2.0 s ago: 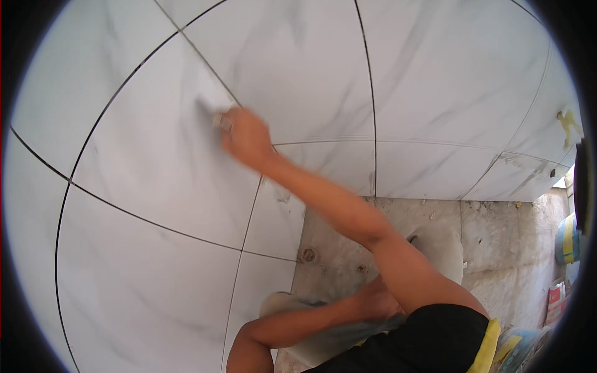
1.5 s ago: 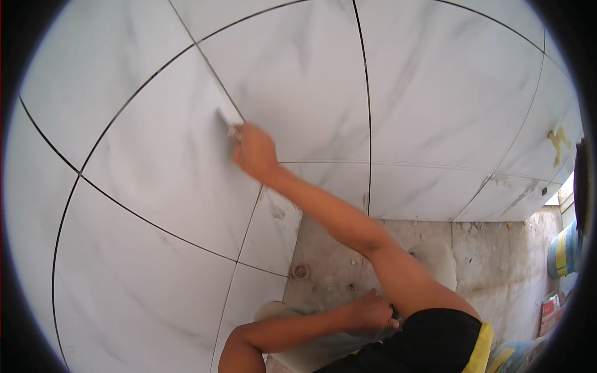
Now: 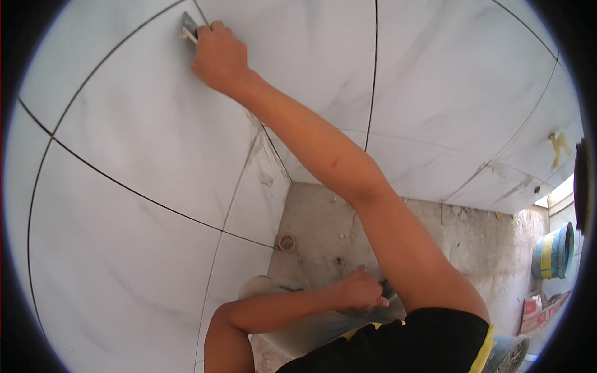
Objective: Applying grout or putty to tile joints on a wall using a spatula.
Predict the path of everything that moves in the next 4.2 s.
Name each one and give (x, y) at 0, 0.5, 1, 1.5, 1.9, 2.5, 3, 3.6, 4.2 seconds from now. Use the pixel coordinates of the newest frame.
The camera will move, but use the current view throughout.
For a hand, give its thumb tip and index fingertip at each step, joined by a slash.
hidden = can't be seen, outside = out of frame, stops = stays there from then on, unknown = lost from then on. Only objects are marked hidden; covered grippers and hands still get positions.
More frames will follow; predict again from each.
dark flat spatula with pale grip: (190, 29) (240, 136) (207, 163) (219, 134) (239, 109) (240, 106) (235, 108) (205, 114) (228, 89)
left hand: (382, 300)/(367, 297) (376, 320)/(377, 306) (370, 305)/(369, 295) (364, 303)/(367, 292) (375, 303)/(378, 291) (381, 300)/(379, 287) (382, 311)/(377, 296) (371, 310)/(370, 293) (374, 308)/(374, 289)
right hand: (205, 61)/(204, 50) (234, 169)/(233, 156) (232, 165)/(226, 152) (234, 146)/(235, 126) (239, 136)/(237, 114) (240, 126)/(236, 113) (241, 127)/(240, 112) (223, 130)/(222, 117) (230, 116)/(228, 98)

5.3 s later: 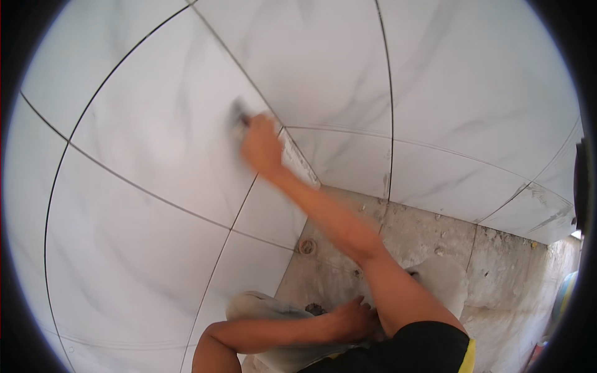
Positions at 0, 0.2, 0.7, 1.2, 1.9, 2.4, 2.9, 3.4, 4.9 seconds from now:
dark flat spatula with pale grip: (241, 116) (182, 131) (201, 91) (304, 178) (263, 183) (257, 182) (265, 175) (275, 156) (279, 144)
left hand: (374, 338)/(376, 320) (373, 338)/(382, 319) (369, 332)/(383, 322) (365, 341)/(373, 327) (383, 336)/(373, 327) (395, 334)/(391, 322) (391, 338)/(385, 325) (392, 335)/(379, 324) (391, 337)/(373, 327)
right hand: (242, 139)/(240, 127) (207, 136)/(206, 124) (215, 112)/(216, 99) (294, 191)/(299, 181) (256, 180)/(258, 181) (254, 182)/(256, 183) (262, 169)/(264, 168) (269, 154)/(270, 154) (275, 140)/(277, 140)

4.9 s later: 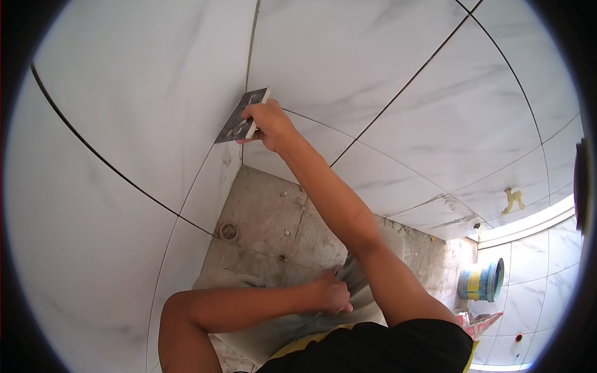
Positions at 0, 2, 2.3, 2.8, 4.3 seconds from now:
dark flat spatula with pale grip: (242, 117) (215, 116) (187, 143) (214, 111) (218, 72)
left hand: (351, 310)/(328, 306) (332, 299)/(323, 292) (312, 309)/(314, 300) (321, 300)/(326, 292) (322, 302)/(325, 294)
right hand: (241, 110)/(240, 111) (220, 144)/(226, 111) (199, 161)/(218, 124) (211, 140)/(233, 106) (217, 101)/(226, 89)

